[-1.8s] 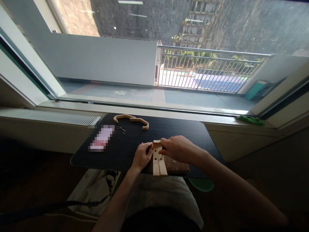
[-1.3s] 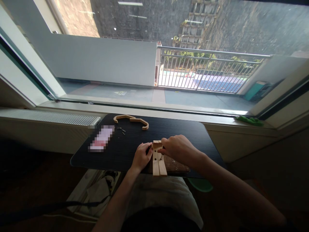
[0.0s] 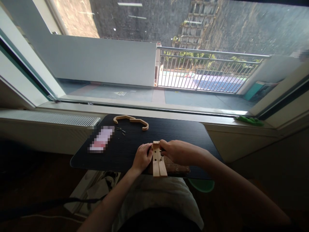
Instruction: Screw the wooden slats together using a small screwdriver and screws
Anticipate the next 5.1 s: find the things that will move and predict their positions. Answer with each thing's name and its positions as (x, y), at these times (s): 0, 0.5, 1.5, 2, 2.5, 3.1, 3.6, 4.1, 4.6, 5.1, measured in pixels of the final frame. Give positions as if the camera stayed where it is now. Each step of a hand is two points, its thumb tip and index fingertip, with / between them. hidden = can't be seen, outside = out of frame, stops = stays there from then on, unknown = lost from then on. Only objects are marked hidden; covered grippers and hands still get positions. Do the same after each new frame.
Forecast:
right hand: (162, 153)/(162, 151) (160, 153)/(163, 150) (159, 154)/(163, 152) (158, 152)/(163, 151) (158, 151)/(157, 148) (162, 151)/(161, 150) (161, 152)/(159, 152) (157, 151)/(159, 151) (156, 149)/(159, 149) (161, 152)/(160, 148)

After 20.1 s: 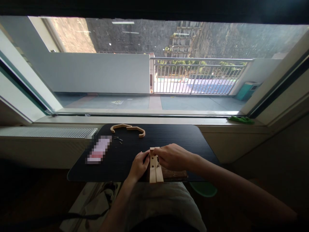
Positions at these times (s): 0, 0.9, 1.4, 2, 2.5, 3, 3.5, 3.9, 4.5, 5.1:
right hand: (159, 158)/(154, 156) (158, 157)/(158, 157) (156, 158)/(158, 155) (155, 157)/(158, 156) (158, 157)/(158, 157) (158, 157)/(159, 157) (156, 158)/(160, 156) (155, 158)/(161, 156) (154, 155)/(152, 155) (157, 155)/(150, 154)

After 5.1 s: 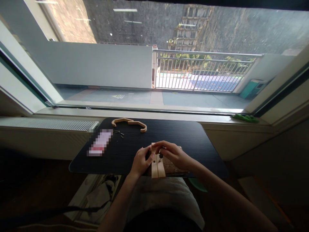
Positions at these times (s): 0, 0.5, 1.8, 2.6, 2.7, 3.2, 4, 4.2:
right hand: (159, 150)/(152, 148) (163, 152)/(154, 152) (161, 152)/(154, 151) (161, 153)/(155, 148) (161, 153)/(157, 150) (161, 153)/(158, 150) (161, 153)/(162, 152) (160, 154)/(163, 152)

